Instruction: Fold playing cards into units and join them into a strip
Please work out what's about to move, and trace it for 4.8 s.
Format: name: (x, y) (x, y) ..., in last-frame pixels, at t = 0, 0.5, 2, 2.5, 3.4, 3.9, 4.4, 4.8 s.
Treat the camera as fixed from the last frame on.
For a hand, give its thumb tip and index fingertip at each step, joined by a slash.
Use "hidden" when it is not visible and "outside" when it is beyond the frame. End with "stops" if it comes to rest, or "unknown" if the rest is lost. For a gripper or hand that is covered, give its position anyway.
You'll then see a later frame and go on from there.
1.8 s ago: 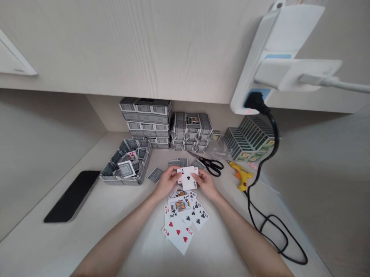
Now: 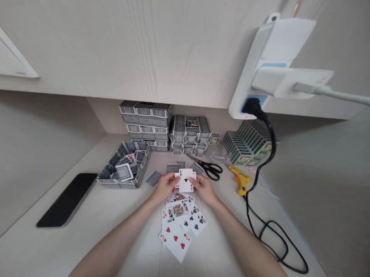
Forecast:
left hand: (181, 178)/(180, 180) (181, 178)/(180, 181) (185, 181)/(182, 185) (183, 178)/(179, 186) (183, 178)/(178, 188) (184, 181)/(179, 193) stops

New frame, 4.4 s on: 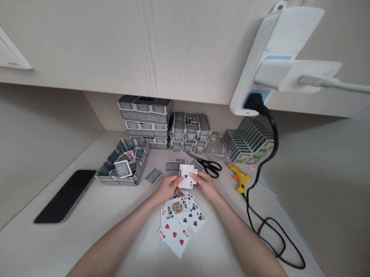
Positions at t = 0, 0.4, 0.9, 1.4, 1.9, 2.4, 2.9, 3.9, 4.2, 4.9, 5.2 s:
left hand: (183, 178)/(180, 189) (184, 179)/(178, 189) (180, 176)/(176, 182) (186, 184)/(181, 193) (185, 185)/(181, 193) (185, 190)/(190, 186) (182, 185)/(186, 181) (186, 190)/(189, 189) (185, 187)/(185, 190) (185, 184)/(181, 192) (186, 185)/(182, 194)

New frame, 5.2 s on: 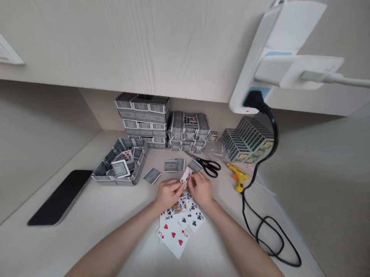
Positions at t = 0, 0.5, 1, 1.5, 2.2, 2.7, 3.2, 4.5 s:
left hand: (185, 185)/(181, 194) (182, 182)/(180, 189) (182, 178)/(179, 187) (184, 181)/(180, 190) (182, 176)/(181, 176) (180, 175)/(181, 174) (180, 175)/(181, 175) (178, 176)/(179, 166)
right hand: (191, 178)/(190, 180) (191, 178)/(189, 180) (197, 172)/(191, 182) (191, 177)/(189, 185) (189, 177)/(188, 178) (188, 176)/(188, 180) (189, 175)/(187, 176) (189, 176)/(186, 167)

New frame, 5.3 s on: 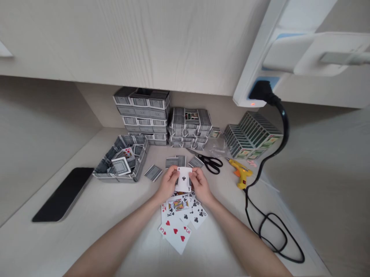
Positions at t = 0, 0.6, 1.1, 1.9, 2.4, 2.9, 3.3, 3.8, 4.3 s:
pair of playing cards with ace of clubs on top: (184, 178) (184, 180) (184, 184) (186, 187) (186, 185) (187, 185) (186, 184) (182, 184) (182, 186)
left hand: (180, 172)/(181, 173) (180, 172)/(181, 173) (178, 176)/(182, 177) stops
right hand: (190, 174)/(191, 174) (190, 174)/(190, 173) (190, 177)/(193, 177) (189, 176)/(188, 185) (191, 175)/(186, 181) (189, 176)/(182, 184) (190, 174)/(180, 180) (187, 177)/(181, 181) (185, 179)/(180, 184)

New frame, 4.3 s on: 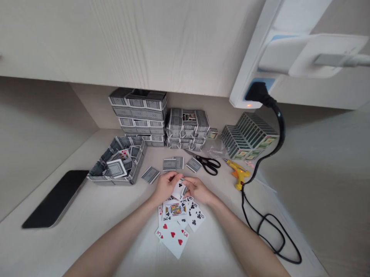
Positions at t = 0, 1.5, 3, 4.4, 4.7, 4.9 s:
pair of playing cards with ace of clubs on top: (180, 189) (179, 186) (182, 178) stops
left hand: (182, 176)/(182, 180) (182, 176)/(181, 181) (184, 179)/(178, 180) (179, 173)/(181, 175) stops
right hand: (182, 181)/(178, 186) (181, 182)/(176, 186) (189, 174)/(187, 167) (187, 175)/(189, 176) stops

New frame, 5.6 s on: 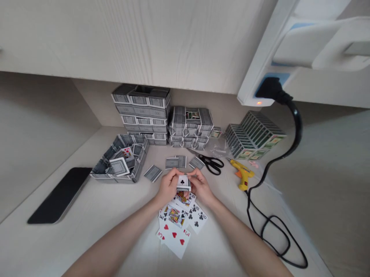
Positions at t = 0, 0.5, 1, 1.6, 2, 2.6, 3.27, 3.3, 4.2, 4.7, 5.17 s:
pair of playing cards with ace of clubs on top: (183, 182) (184, 186) (183, 184) (183, 186) (184, 186) (185, 187) (185, 187) (185, 187) (185, 182) (187, 178) (186, 174)
left hand: (179, 176)/(182, 178) (179, 179)/(184, 182) (179, 176)/(181, 174) (182, 174)/(179, 182) (182, 176)/(180, 183) (183, 180)/(180, 186) (184, 178)/(180, 186) (184, 178)/(180, 187) (182, 172)/(178, 182) (187, 178)/(180, 184) (184, 175)/(180, 182)
right hand: (189, 177)/(190, 176) (187, 174)/(182, 184) (187, 177)/(183, 183) (185, 178)/(182, 184) (186, 179)/(183, 187) (186, 180)/(184, 190) (185, 180)/(187, 184) (185, 180)/(188, 184) (190, 174)/(191, 179) (192, 171)/(193, 177) (190, 172)/(190, 174)

